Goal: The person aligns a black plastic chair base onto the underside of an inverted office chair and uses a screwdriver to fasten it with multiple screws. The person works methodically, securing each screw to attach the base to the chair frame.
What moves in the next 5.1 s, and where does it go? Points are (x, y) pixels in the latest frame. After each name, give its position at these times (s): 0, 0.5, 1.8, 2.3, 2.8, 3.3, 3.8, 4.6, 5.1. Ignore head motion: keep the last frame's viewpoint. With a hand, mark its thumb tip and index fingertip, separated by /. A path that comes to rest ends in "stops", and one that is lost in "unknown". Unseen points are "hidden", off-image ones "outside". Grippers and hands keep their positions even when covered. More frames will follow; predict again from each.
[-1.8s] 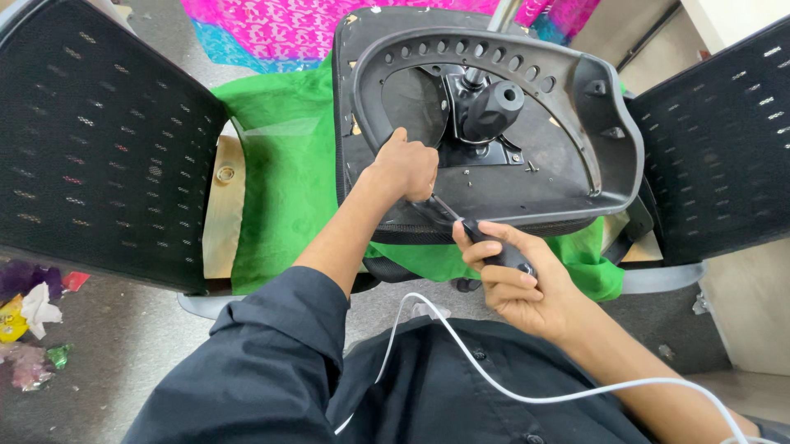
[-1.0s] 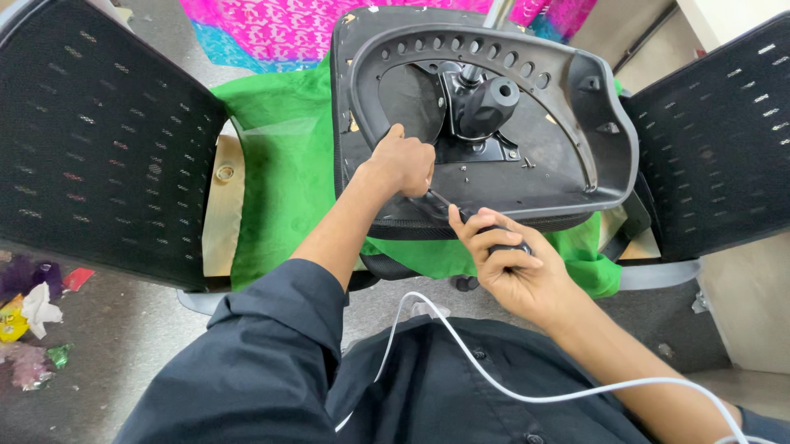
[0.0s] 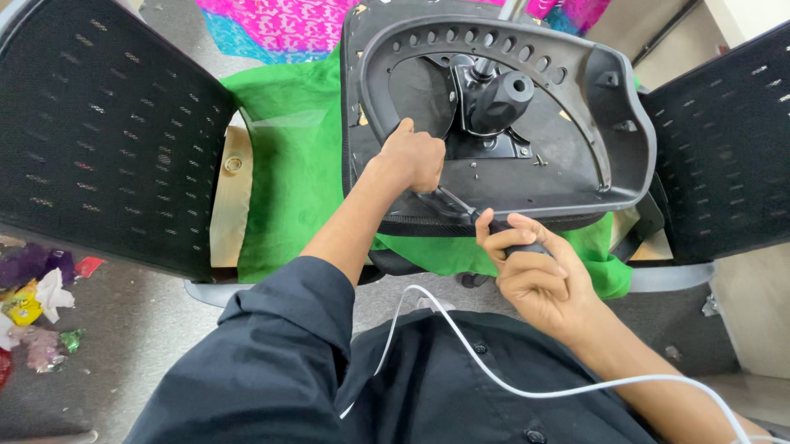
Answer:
black-handled screwdriver: (489, 224) (483, 242) (485, 227) (485, 236) (486, 236) (502, 217) (499, 216) (480, 215) (477, 215)
right hand: (519, 216)/(496, 214) (487, 244)/(459, 249) (504, 221)/(459, 222) (498, 228)/(464, 239) (495, 232)/(499, 274) (510, 239)/(512, 207) (509, 237)/(510, 210) (486, 235)/(491, 209) (492, 211)/(488, 220)

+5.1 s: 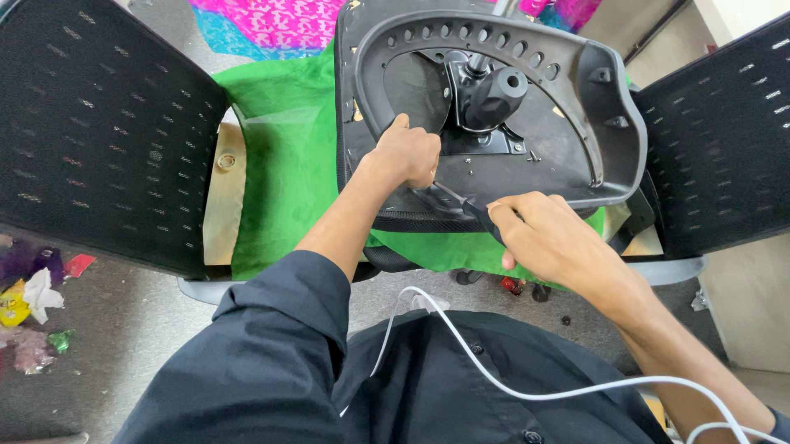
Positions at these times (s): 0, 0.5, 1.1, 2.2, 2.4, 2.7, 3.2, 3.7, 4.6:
black-handled screwdriver: (476, 211) (480, 218) (484, 206) (480, 196) (477, 200) (482, 209) (479, 203) (485, 198) (479, 207)
right hand: (491, 206)/(487, 216) (496, 255)/(488, 211) (476, 217)/(491, 197) (479, 210)/(482, 189) (477, 217)/(482, 195) (487, 240)/(488, 197) (491, 228)/(494, 200) (495, 211)/(497, 194) (485, 230)/(489, 197)

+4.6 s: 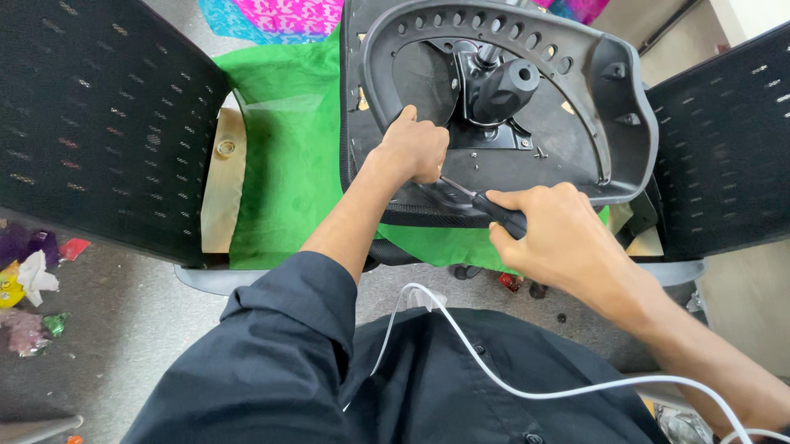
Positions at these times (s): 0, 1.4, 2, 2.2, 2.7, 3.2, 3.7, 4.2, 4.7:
right hand: (491, 229)/(495, 195) (511, 244)/(494, 212) (502, 215)/(503, 204) (492, 206)/(496, 212) (479, 235)/(492, 203) (489, 219)/(497, 213) (497, 219)/(500, 195) (501, 241)/(500, 202) (504, 206)/(509, 204)

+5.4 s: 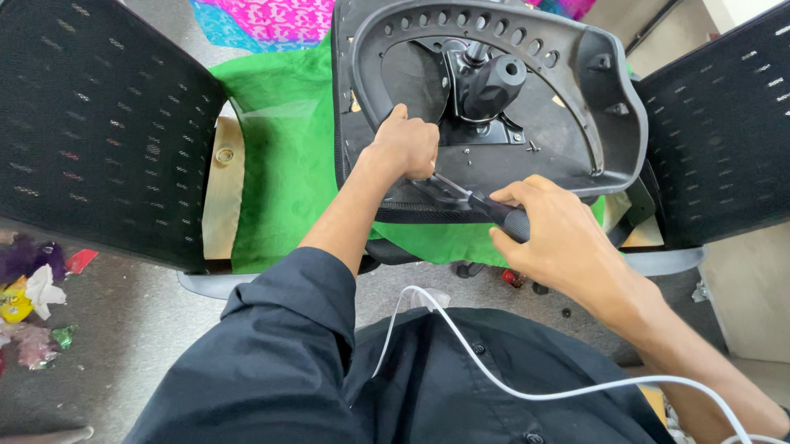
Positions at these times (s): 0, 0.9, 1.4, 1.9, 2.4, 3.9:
right hand: (493, 233)/(497, 198) (493, 200)/(495, 204) (478, 240)/(501, 210) (489, 226)/(488, 193) (490, 200)/(485, 191) (478, 229)/(481, 203)

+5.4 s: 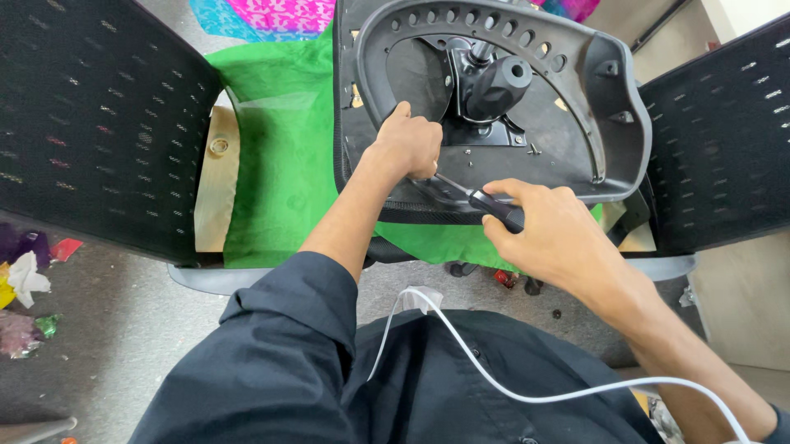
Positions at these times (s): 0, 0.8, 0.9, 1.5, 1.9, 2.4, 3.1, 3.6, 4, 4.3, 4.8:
black-handled screwdriver: (480, 201) (477, 211) (478, 211) (510, 193) (543, 195) (541, 198) (540, 197) (540, 197) (539, 197) (536, 197) (565, 196)
left hand: (423, 163)/(421, 163) (424, 161)/(419, 159) (423, 162)/(420, 160) (425, 161)/(421, 161) (459, 161)/(463, 149) (472, 165)/(473, 157) (467, 162)/(464, 151) (462, 154)/(457, 151) (454, 152)/(458, 142) (452, 165)/(452, 159) (472, 132)/(479, 128)
right hand: (489, 222)/(490, 190) (482, 227)/(478, 203) (483, 227)/(486, 244) (524, 216)/(516, 230) (546, 217)/(538, 206) (540, 223)/(538, 230) (541, 225)/(537, 214) (540, 225)/(538, 211) (540, 226)/(537, 220) (539, 228)/(538, 212) (573, 227)/(576, 195)

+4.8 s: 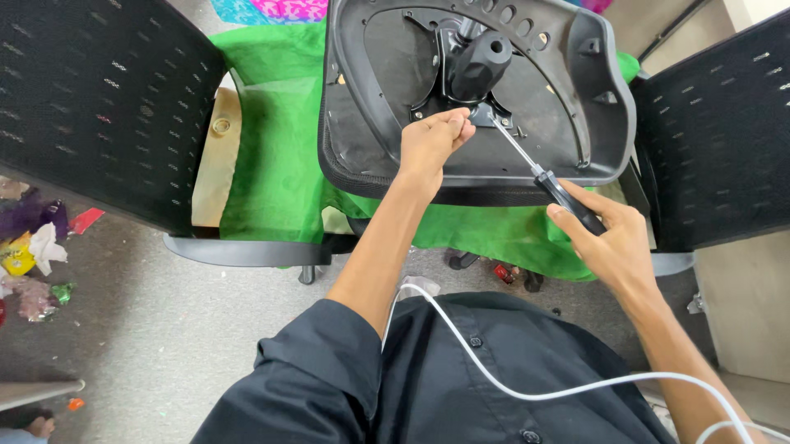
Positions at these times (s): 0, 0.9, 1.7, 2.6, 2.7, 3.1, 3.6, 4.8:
black-handled screwdriver: (547, 181) (556, 187) (596, 192) (634, 226) (632, 227) (637, 228) (635, 238) (633, 233)
small metal screw: (473, 112) (491, 118) (543, 118) hidden hidden hidden hidden hidden
left hand: (460, 115)/(468, 112) (482, 115)/(491, 116) (527, 128)/(533, 126) (572, 145)/(559, 159) (571, 144)/(561, 159) (576, 153)/(563, 166) stops
right hand: (553, 213)/(559, 181) (566, 219)/(568, 189) (607, 220)/(601, 198) (649, 251)/(645, 237) (645, 251)/(641, 241) (649, 257)/(645, 240) (652, 264)/(649, 252) (652, 255)/(645, 253)

